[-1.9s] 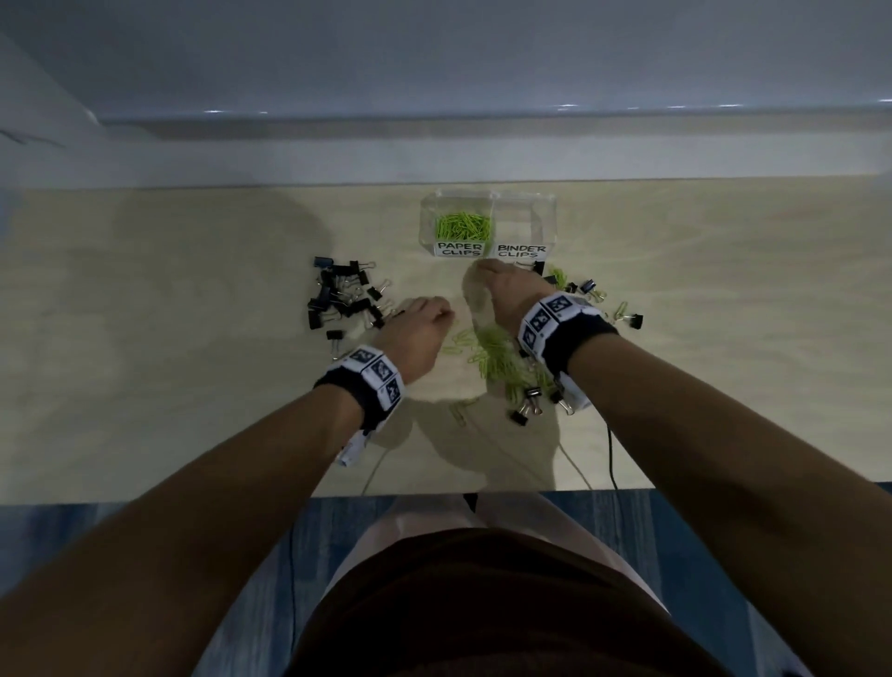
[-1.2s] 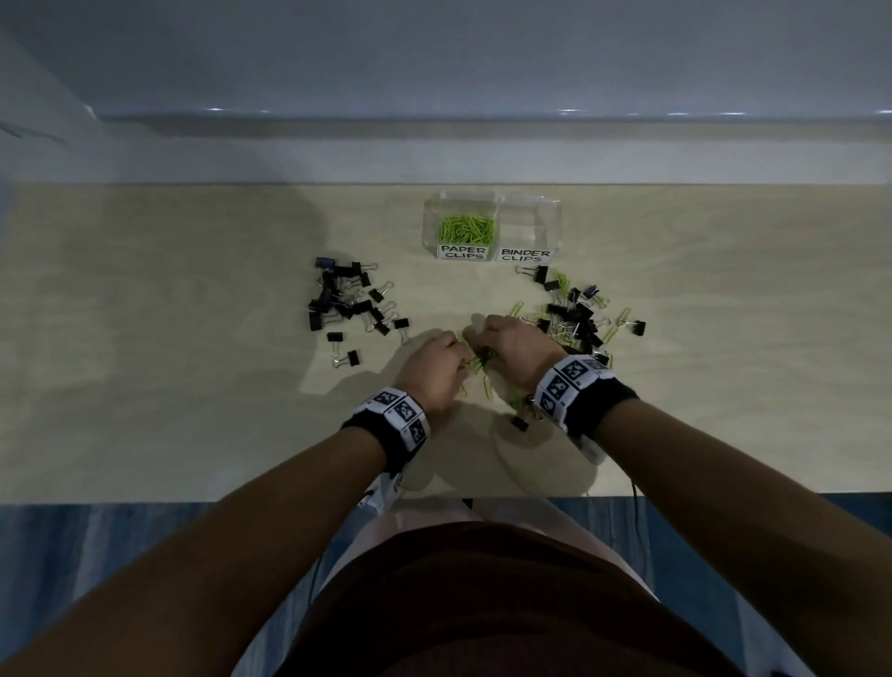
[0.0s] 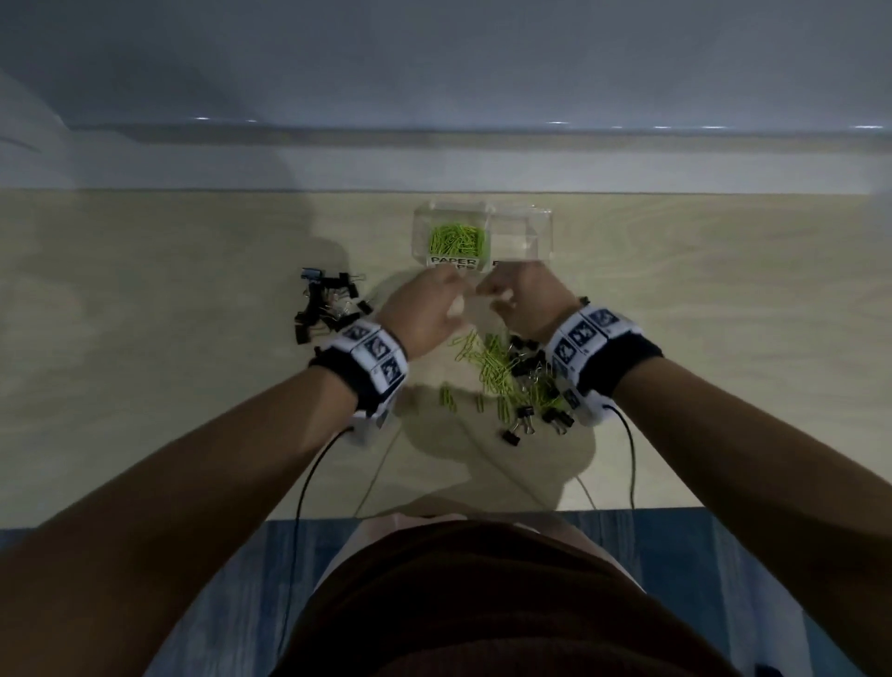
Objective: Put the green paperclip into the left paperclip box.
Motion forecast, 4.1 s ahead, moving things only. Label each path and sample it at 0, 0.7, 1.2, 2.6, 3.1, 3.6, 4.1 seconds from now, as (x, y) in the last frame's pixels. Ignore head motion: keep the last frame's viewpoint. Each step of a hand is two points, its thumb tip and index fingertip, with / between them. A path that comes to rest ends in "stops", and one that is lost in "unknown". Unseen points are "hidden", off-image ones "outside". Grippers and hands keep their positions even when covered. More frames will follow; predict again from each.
bunch of green paperclips: (488, 359) (475, 369) (448, 341) hidden hidden hidden hidden
bunch of green paperclips: hidden hidden (468, 369) (480, 390) (483, 378) (462, 336) (463, 229)
left hand: (465, 318)/(475, 286) (478, 381)/(474, 355) (457, 347)/(449, 345) (481, 425)/(460, 359) (475, 384)/(473, 378) (453, 338)/(451, 338) (450, 231)/(446, 215)
right hand: (497, 303)/(477, 290) (491, 370)/(478, 354) (503, 341)/(501, 338) (499, 412)/(484, 349) (502, 378)/(491, 370) (500, 339)/(498, 339) (480, 212)/(474, 206)

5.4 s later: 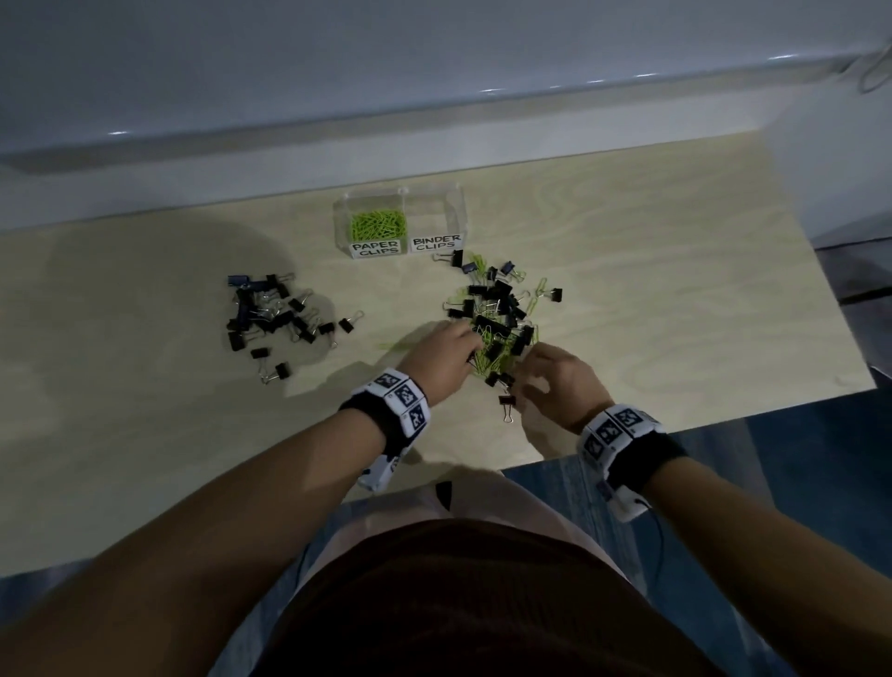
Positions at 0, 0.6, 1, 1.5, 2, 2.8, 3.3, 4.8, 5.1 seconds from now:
black binder clip: hidden hidden (383, 298) (347, 297) stops
black binder clip: hidden hidden (449, 348) (449, 349) (438, 331) (392, 269) stops
left hand: (474, 361)/(481, 345) (469, 363)/(466, 349) (397, 299)/(384, 293) (463, 355)/(449, 341) (434, 328)/(437, 328) (452, 315)/(454, 310) (471, 328)/(472, 315) (455, 307)/(451, 298) (395, 333)/(387, 304)
right hand: (524, 390)/(516, 381) (497, 356)/(507, 344) (509, 338)/(524, 333) (490, 323)/(475, 306) (499, 335)/(501, 335) (513, 349)/(513, 329) (515, 355)/(493, 327) (537, 333)/(545, 315) (540, 337)/(552, 320)

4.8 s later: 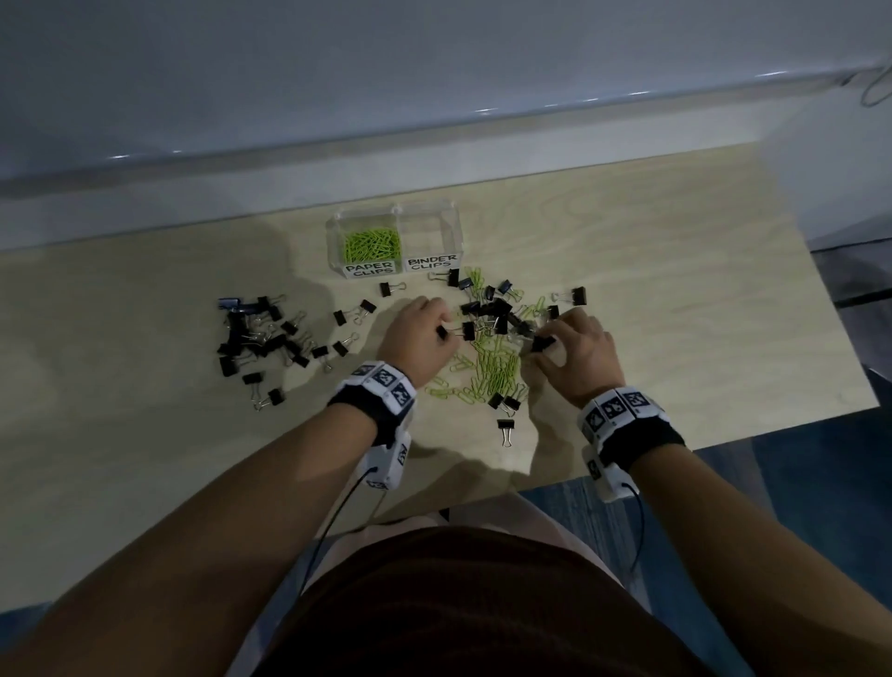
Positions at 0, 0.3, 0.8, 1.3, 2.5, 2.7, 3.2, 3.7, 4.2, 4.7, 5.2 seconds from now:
bunch of green paperclips: (493, 367) (493, 367) (447, 366) (443, 356) hidden hidden hidden hidden hidden hidden hidden
bunch of green paperclips: hidden hidden hidden hidden (431, 362) (432, 370) (450, 367) (445, 354) (370, 222) hidden hidden
left hand: (452, 330)/(448, 321) (390, 358)/(381, 328) (441, 384)/(432, 348) (415, 361)/(420, 349) (401, 388)/(408, 340) (426, 383)/(422, 333) (450, 374)/(448, 357) (427, 352)/(425, 349) (368, 231)/(363, 227) (386, 307)/(393, 291) (469, 409)/(467, 394)
right hand: (535, 356)/(543, 336) (538, 361)/(550, 343) (462, 391)/(459, 350) (464, 366)/(464, 358) (438, 373)/(426, 357) (448, 384)/(440, 366) (460, 388)/(459, 362) (463, 359)/(460, 353) (378, 224)/(377, 218) (455, 292)/(445, 288) (491, 384)/(487, 385)

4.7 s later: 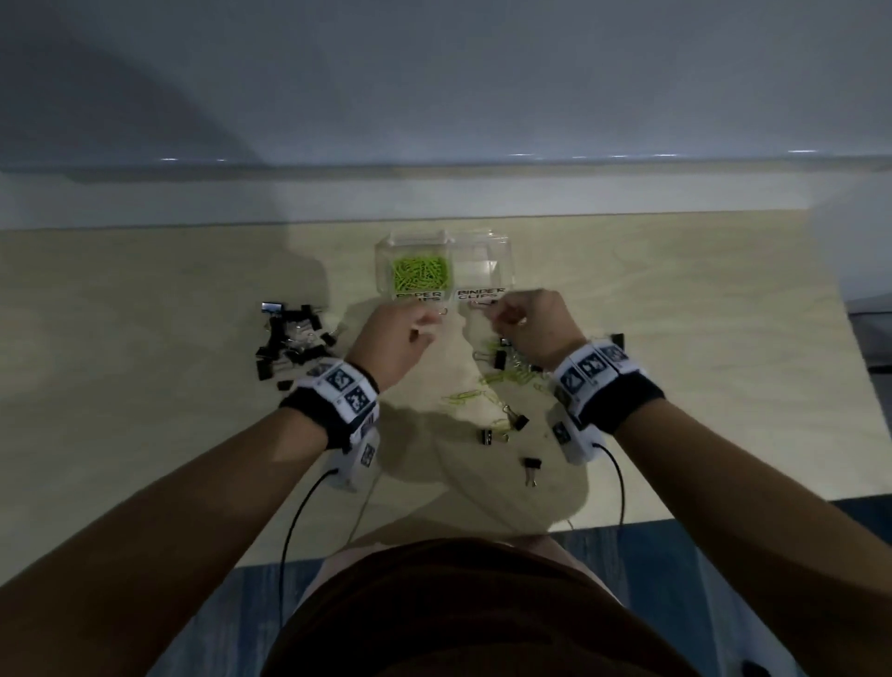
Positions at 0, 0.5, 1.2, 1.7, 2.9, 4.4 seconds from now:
left hand: (431, 333)/(440, 318) (500, 445)/(499, 428) (502, 367)/(502, 347) (501, 367)/(494, 361) (505, 360)/(514, 354) (547, 340)/(545, 333)
right hand: (501, 326)/(491, 321) (524, 421)/(519, 421) (568, 386)/(566, 371) (541, 368)/(536, 350) (555, 372)/(548, 365) (634, 386)/(637, 378)

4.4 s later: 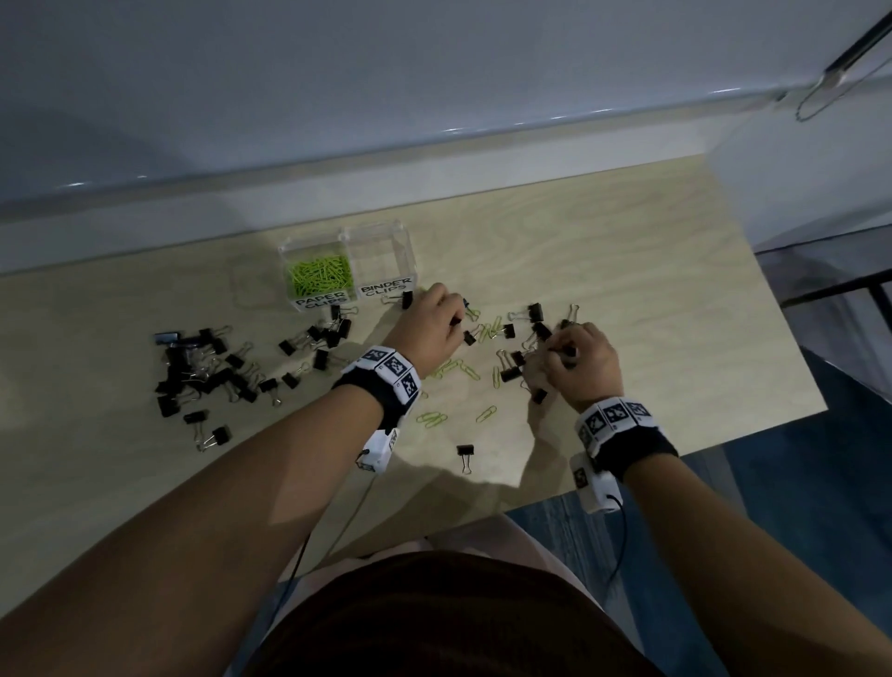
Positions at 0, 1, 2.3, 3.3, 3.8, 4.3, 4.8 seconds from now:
left hand: (459, 324)/(458, 317) (472, 340)/(498, 321) (429, 328)/(461, 293) (443, 345)/(434, 300) (403, 357)/(403, 314) (368, 414)/(361, 358) (410, 403)/(401, 332)
right hand: (553, 355)/(555, 346) (543, 369)/(537, 365) (511, 283)/(497, 285) (446, 314)/(432, 292) (440, 346)/(421, 308) (497, 420)/(490, 399) (437, 386)/(449, 333)

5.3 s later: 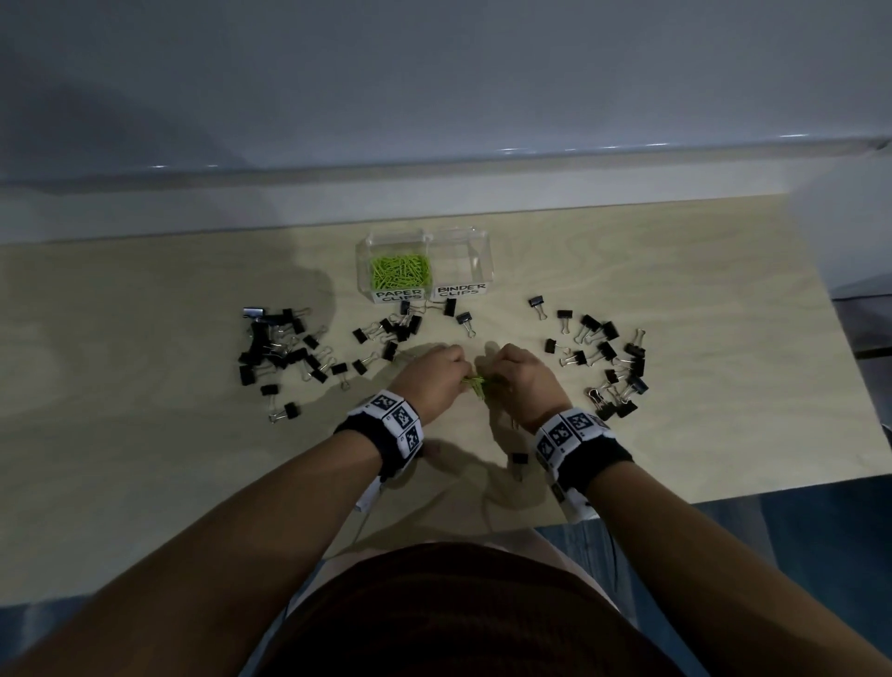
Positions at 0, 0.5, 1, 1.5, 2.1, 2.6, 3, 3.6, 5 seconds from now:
bunch of green paperclips: (475, 382) (461, 349) (396, 263) hidden hidden hidden hidden hidden hidden
left hand: (470, 382)/(468, 371) (435, 355)/(438, 349) (379, 275)/(383, 257) (393, 361)/(381, 350) (385, 370)/(377, 369) (454, 394)/(450, 389) (462, 402)/(467, 367) (453, 384)/(456, 369) (445, 387)/(437, 378)
right hand: (493, 390)/(485, 381) (486, 350)/(485, 341) (413, 263)/(403, 257) (416, 371)/(419, 364) (419, 395)/(419, 374) (510, 403)/(497, 381) (515, 414)/(516, 391) (492, 384)/(486, 379) (529, 363)/(520, 355)

